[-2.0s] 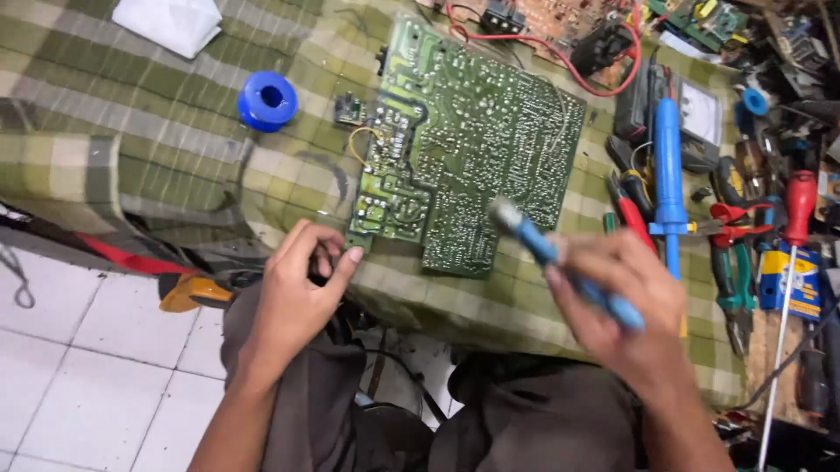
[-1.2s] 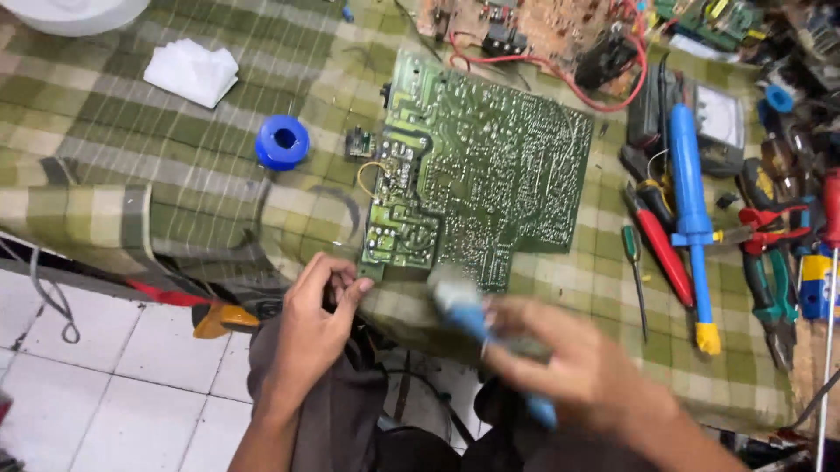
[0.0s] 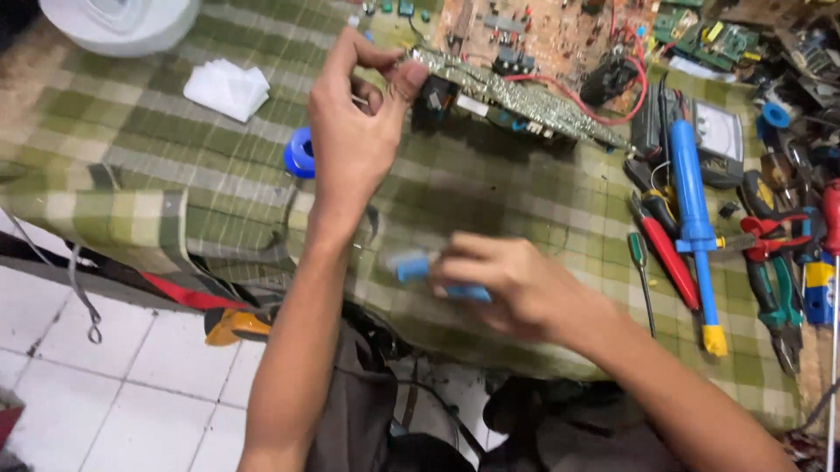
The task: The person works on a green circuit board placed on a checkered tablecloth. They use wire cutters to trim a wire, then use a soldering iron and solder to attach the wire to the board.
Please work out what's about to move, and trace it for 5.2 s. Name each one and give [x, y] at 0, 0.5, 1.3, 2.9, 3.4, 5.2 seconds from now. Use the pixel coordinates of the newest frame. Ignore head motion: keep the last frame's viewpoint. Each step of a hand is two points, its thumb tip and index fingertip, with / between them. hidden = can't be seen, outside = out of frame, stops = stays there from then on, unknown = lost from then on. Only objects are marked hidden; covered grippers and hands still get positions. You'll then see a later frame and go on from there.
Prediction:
green circuit board: [512, 100] [506, 105] [501, 109] [493, 129] [491, 172] [534, 178]
blue-handled brush: [433, 275] [558, 287] [524, 297] [662, 250] [660, 200] [677, 211]
left hand: [421, 60]/[395, 70] [412, 76]/[393, 77] [394, 93]/[386, 82] [400, 155]/[380, 145] [391, 264]/[389, 216] outside/[544, 442]
right hand: [449, 297]/[436, 288] [558, 308]/[558, 294] [539, 316]/[528, 315] [652, 233]/[663, 241] [659, 182]/[669, 186] [671, 214]/[673, 201]

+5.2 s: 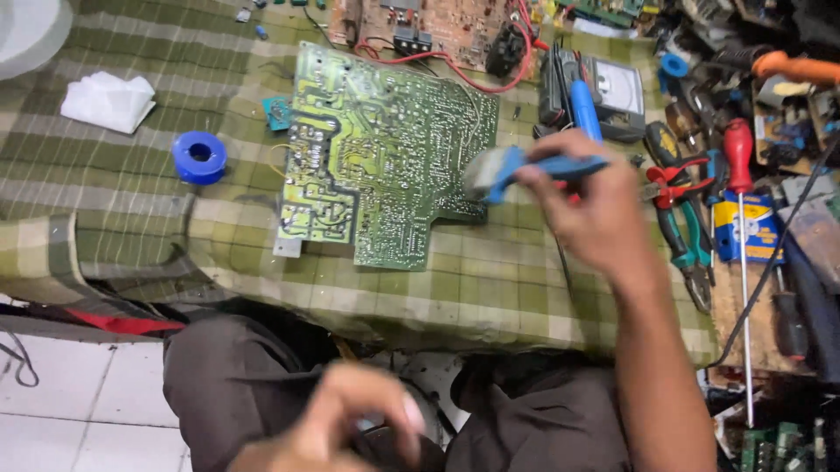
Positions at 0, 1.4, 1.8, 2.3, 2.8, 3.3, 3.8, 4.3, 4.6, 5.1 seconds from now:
blue-handled brush: [532, 170] [594, 159] stops
thin white wire: [472, 118] [469, 110] [454, 122] [444, 140] [444, 201] [424, 197] [359, 169] [346, 160] [330, 146] [340, 145]
blue desoldering pump: [587, 115] [587, 115] [587, 115] [587, 115] [587, 115] [587, 115] [598, 175] [579, 182] [587, 184] [545, 161]
left hand: outside/[396, 415] [384, 232]/[381, 224] [376, 230]/[376, 223] [471, 181]/[460, 141] [431, 198]/[415, 194] [408, 191]/[407, 188] [368, 205]/[372, 217] [330, 193]/[346, 209] [276, 176]/[302, 187] [288, 176]/[315, 192]
right hand: [518, 174]/[524, 161] [472, 143]/[474, 135] [476, 136]/[476, 133] [486, 147]/[483, 133] [453, 180]/[458, 176] [554, 109]/[553, 104] [565, 242]/[569, 224] [580, 243]/[579, 224] [617, 240]/[631, 215] [604, 205]/[599, 195]

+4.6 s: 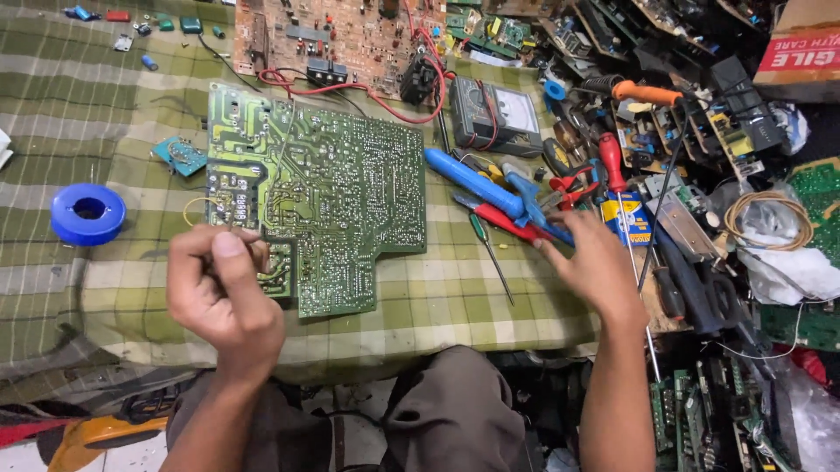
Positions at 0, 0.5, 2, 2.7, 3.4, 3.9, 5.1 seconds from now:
thin white wire: [262, 190] [277, 189] [206, 191] [177, 199] [177, 199] [200, 221] hidden
blue desoldering pump: [505, 201] [472, 181] stops
yellow and black wire cutters: [482, 165] [482, 165] [511, 133] [315, 215] [312, 199] [349, 190] [529, 230]
left hand: [218, 235]/[247, 242] [230, 232]/[261, 244] [142, 249]/[180, 239] [104, 255]/[160, 244] [125, 251]/[175, 244] [163, 257]/[208, 254] [317, 266]/[337, 267]
right hand: [541, 248]/[548, 225] [527, 219]/[520, 211] [544, 151]/[533, 150] [328, 210]/[331, 224] [316, 226]/[316, 218] [355, 223]/[358, 208] [515, 232]/[520, 233]

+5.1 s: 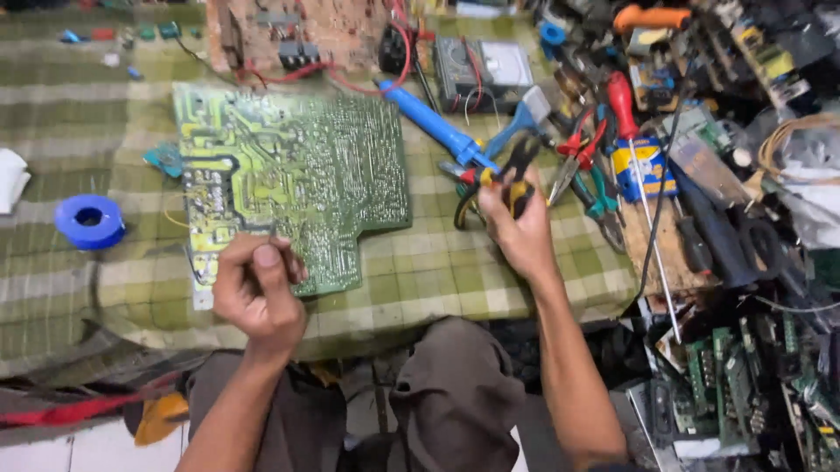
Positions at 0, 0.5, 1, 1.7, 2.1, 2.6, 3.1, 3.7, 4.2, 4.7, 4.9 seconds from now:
thin white wire: hidden hidden [262, 231] [283, 239] [295, 244] [284, 229] [316, 233] [312, 234] [320, 240] [309, 236] [294, 234]
yellow and black wire cutters: [501, 187] [483, 194] [546, 189] [515, 184] [448, 206] hidden hidden [416, 199] [416, 199] [416, 199] [411, 209]
left hand: [261, 246]/[286, 244] [234, 243]/[264, 243] [246, 242]/[273, 241] [249, 252]/[274, 246] [279, 266]/[306, 252] [274, 243]/[273, 230] [304, 240]/[322, 236] [302, 244]/[307, 248] [310, 251]/[316, 248] [293, 248]/[311, 245] [273, 238]/[298, 235]
right hand: [484, 192]/[492, 192] [474, 214]/[478, 232] [532, 194]/[535, 226] [500, 193]/[512, 192] [447, 230]/[455, 207] [299, 220]/[287, 207] [329, 229]/[319, 225] [331, 225]/[323, 209] [326, 234]/[339, 239] [349, 215]/[357, 188] [410, 234]/[433, 211]

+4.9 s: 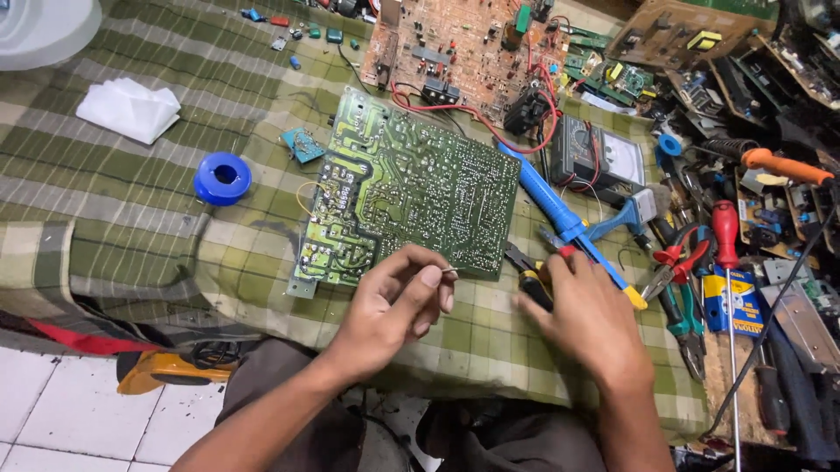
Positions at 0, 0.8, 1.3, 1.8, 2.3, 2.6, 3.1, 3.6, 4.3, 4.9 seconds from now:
thin white wire: [449, 270] [433, 266] [421, 255] [418, 251] [423, 251] [435, 268] [445, 266] [432, 261] [428, 259] [423, 256]
yellow and black wire cutters: [533, 275] [565, 266] [475, 276] [470, 271] [471, 268] [482, 277] [494, 281] [491, 267] [477, 278] [474, 274]
left hand: [429, 268]/[450, 272] [425, 266]/[431, 268] [415, 261]/[418, 262] [411, 257]/[414, 260] [416, 261]/[417, 261] [428, 278]/[432, 273] [440, 273]/[441, 275] [415, 263]/[435, 262] [413, 261]/[425, 261] [410, 257]/[421, 258]
right hand: [522, 299]/[550, 284] [567, 279]/[555, 276] [451, 299]/[489, 298] [449, 296]/[486, 289] [451, 287]/[487, 287] [480, 279]/[503, 249] [480, 280]/[491, 274] [478, 270]/[499, 251] [470, 280]/[503, 305] [466, 279]/[499, 302]

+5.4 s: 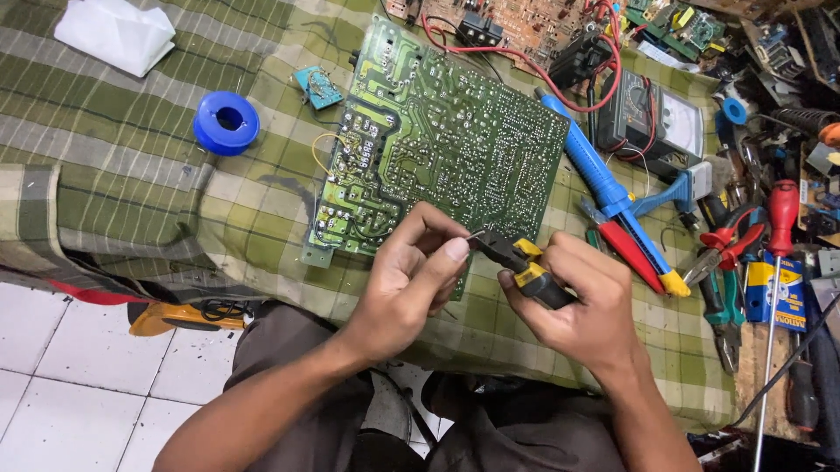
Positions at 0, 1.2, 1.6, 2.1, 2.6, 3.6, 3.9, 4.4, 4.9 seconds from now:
thin white wire: [475, 235] [473, 235] [471, 235] [473, 236] [476, 239] [481, 252] [480, 250] [481, 252] [488, 260]
yellow and black wire cutters: [525, 264] [529, 262] [527, 259] [528, 259] [529, 263] [539, 268] [538, 265] [540, 267] [547, 276]
left hand: [459, 244]/[470, 239] [454, 240]/[468, 238] [457, 243]/[457, 246] [459, 244]/[460, 246] [463, 246]/[462, 249] [468, 258]/[467, 261] [465, 254]/[466, 260] [466, 256]/[469, 261] [474, 268]/[478, 270]
right hand: [507, 270]/[551, 298] [507, 264]/[553, 291] [505, 267]/[544, 281] [503, 268]/[539, 277] [509, 264]/[555, 295] [520, 271]/[568, 288] [516, 267]/[563, 286] [521, 265]/[566, 287] [526, 276]/[562, 229]

